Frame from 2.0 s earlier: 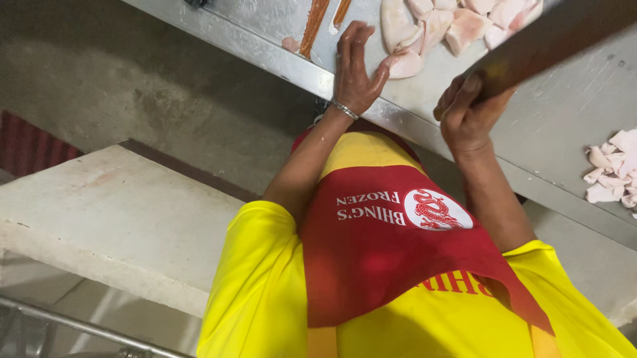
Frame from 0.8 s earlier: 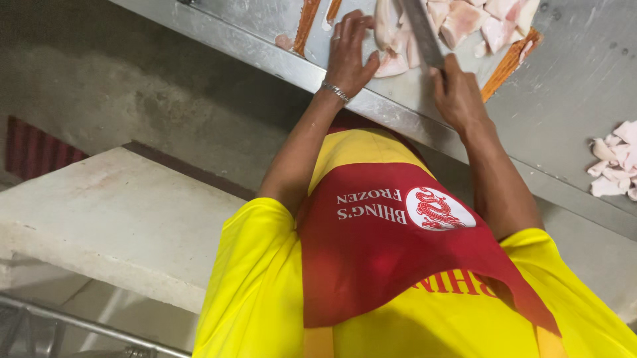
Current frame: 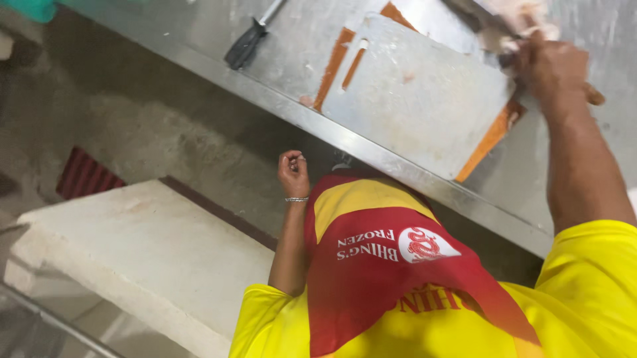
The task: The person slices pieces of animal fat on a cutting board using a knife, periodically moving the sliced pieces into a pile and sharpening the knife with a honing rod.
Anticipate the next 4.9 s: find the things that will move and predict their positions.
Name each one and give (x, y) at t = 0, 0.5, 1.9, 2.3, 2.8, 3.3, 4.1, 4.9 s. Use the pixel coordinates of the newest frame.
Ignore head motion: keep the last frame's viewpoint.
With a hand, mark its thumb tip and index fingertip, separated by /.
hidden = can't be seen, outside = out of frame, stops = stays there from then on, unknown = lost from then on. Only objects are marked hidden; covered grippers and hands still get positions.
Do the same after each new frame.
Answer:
large kitchen knife: (503, 30) (409, 45) (414, 63) (418, 64) (420, 94) (397, 104) (423, 123) outside
bunch of pale fat chunks: (518, 18) outside hidden hidden hidden hidden hidden hidden
long pink strip of fat: hidden hidden (344, 7) (376, 74) (367, 68) (375, 75) (378, 56) outside
left hand: (299, 156)/(298, 152) (231, 74)/(223, 66) (334, 28)/(346, 12) (347, 89)/(349, 55) (350, 78)/(344, 54) (351, 73)/(342, 52) (340, 60)/(331, 51) outside
right hand: (527, 48)/(540, 53) (416, 78)/(417, 98) (398, 86)/(403, 101) (414, 92)/(422, 91) (433, 140)/(443, 139) (413, 143)/(423, 142) (450, 163)/(462, 170) (430, 40)/(425, 59)

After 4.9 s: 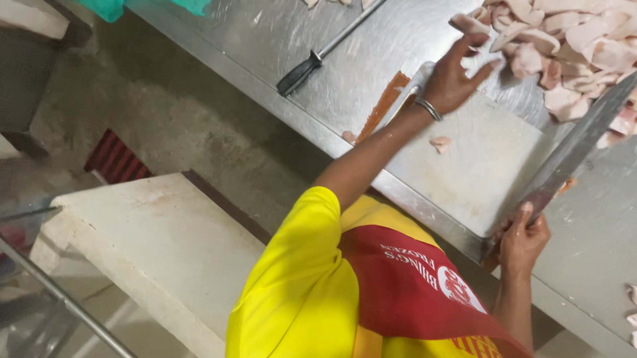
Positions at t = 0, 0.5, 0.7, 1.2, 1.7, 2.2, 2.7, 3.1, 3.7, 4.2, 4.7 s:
large kitchen knife: (562, 164) (536, 150) (530, 164) (533, 160) (538, 179) (481, 192) (517, 206) (510, 206) (471, 156) (517, 196) (557, 205)
ragged pink flap of fat: hidden hidden hidden hidden outside (449, 124) (456, 154) (444, 156) (426, 164) hidden hidden
left hand: (490, 72)/(480, 47) outside outside outside outside (451, 123)/(454, 119) (441, 158)/(451, 158) (419, 171)/(418, 157) (418, 168)/(428, 159) unknown
right hand: (527, 204)/(517, 216) (495, 191)/(487, 203) (494, 199)/(486, 210) (501, 192)/(492, 206) (508, 208)/(499, 222) (489, 238)/(490, 236) (519, 248)/(521, 252) (507, 247)/(508, 252) (472, 195)/(485, 180) (518, 242)/(528, 249) (539, 241)/(540, 246)

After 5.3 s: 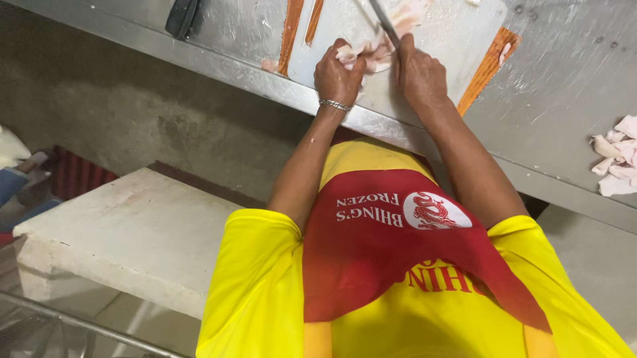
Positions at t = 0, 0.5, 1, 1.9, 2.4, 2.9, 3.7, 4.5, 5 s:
large kitchen knife: (386, 24) (409, 44) (418, 70) (411, 64) (396, 33) (383, 85) outside (261, 11) (341, 59)
honing rod with black handle: (183, 16) (183, 16) (183, 16) (183, 16) (183, 16) (183, 16) outside outside (361, 41)
crumpled pink and white piece of fat: (378, 45) (384, 46) (376, 33) (410, 35) (401, 53) (369, 36) outside stops
left hand: (361, 56)/(350, 52) (365, 54)/(352, 38) (369, 26)/(358, 8) (396, 67)/(384, 30) (395, 72)/(390, 39) (269, 65)/(266, 60) outside (228, 91)/(226, 74) (273, 120)/(269, 108)
right hand: (408, 60)/(412, 46) (417, 87)/(428, 69) (437, 119)/(447, 118) (435, 111)/(444, 104) (414, 73)/(421, 59) (424, 102)/(435, 100) (372, 46)/(368, 68) (321, 67)/(331, 75) (384, 104)/(385, 107)

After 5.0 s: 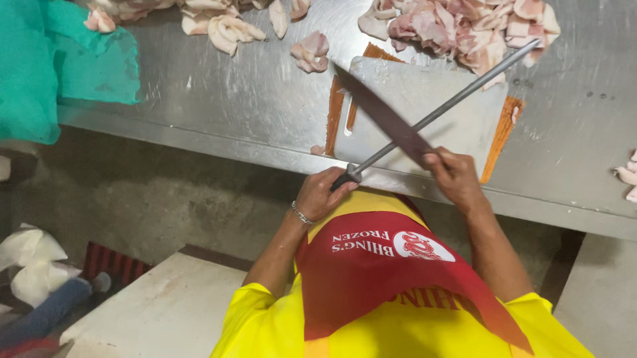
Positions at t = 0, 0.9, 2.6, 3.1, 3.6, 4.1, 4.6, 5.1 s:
large kitchen knife: (393, 124) (437, 81) (417, 84) (415, 80) (421, 93) (439, 102) (398, 112) (368, 94)
honing rod with black handle: (433, 116) (239, 88) (218, 74) stops
small cream strip of fat: hidden hidden hidden hidden (218, 12) (387, 91) (388, 103) (382, 101)
left hand: (350, 185)/(344, 175) (223, 147)/(210, 144) unknown
right hand: (441, 154)/(440, 156) (444, 136)/(453, 119) (417, 129)/(429, 110) (412, 129)/(427, 108) (418, 146)/(432, 127) (441, 141)/(445, 129) (413, 149)/(422, 139) (386, 130)/(393, 125)

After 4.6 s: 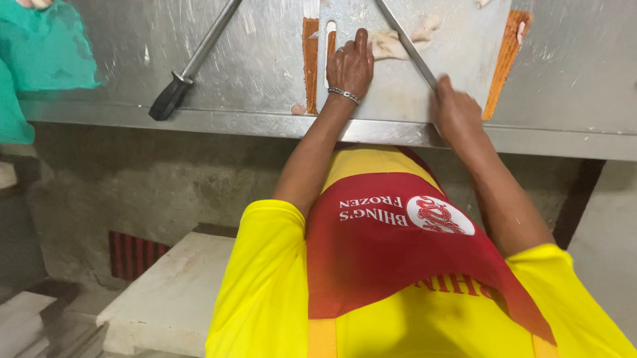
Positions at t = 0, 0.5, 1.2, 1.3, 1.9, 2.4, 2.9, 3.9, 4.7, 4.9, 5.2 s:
large kitchen knife: (412, 50) (376, 32) (473, 29) outside outside outside outside outside (514, 73) (474, 56) (417, 37)
small cream strip of fat: (400, 42) (393, 39) outside outside outside hidden hidden hidden hidden hidden hidden
pink lump of fat: hidden hidden hidden hidden hidden hidden hidden outside (395, 41) (399, 34) (393, 34)
left hand: (369, 46)/(361, 31) (363, 64)/(355, 46) (369, 5)/outside outside unknown
right hand: (433, 93)/(443, 79) (401, 73)/(408, 66) (500, 61)/(510, 66) (500, 28)/(507, 34) (328, 14)/(333, 30) (345, 14)/(349, 32) (343, 5)/(346, 23) (387, 26)/(391, 41) (497, 115)/(499, 130) (471, 111)/(474, 112) (437, 82)/(448, 83)

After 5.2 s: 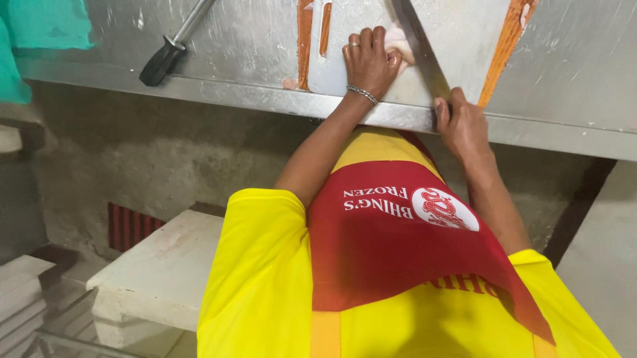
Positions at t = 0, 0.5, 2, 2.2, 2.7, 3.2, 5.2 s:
large kitchen knife: (422, 52) (413, 35) (398, 32) (417, 55) (419, 3) (396, 7) outside
pink lump of fat: (398, 46) (400, 41) (412, 34) (413, 36) (388, 34) outside outside
left hand: (391, 56)/(381, 34) (399, 58)/(378, 18) (400, 65)/(386, 28) (397, 62)/(388, 29) (371, 61)/(355, 30) (223, 66)/(213, 61) unknown
right hand: (439, 100)/(451, 102) (438, 79)/(448, 74) (423, 82)/(435, 75) (442, 104)/(456, 100) (417, 37)/(429, 20) (425, 14)/(437, 15) outside

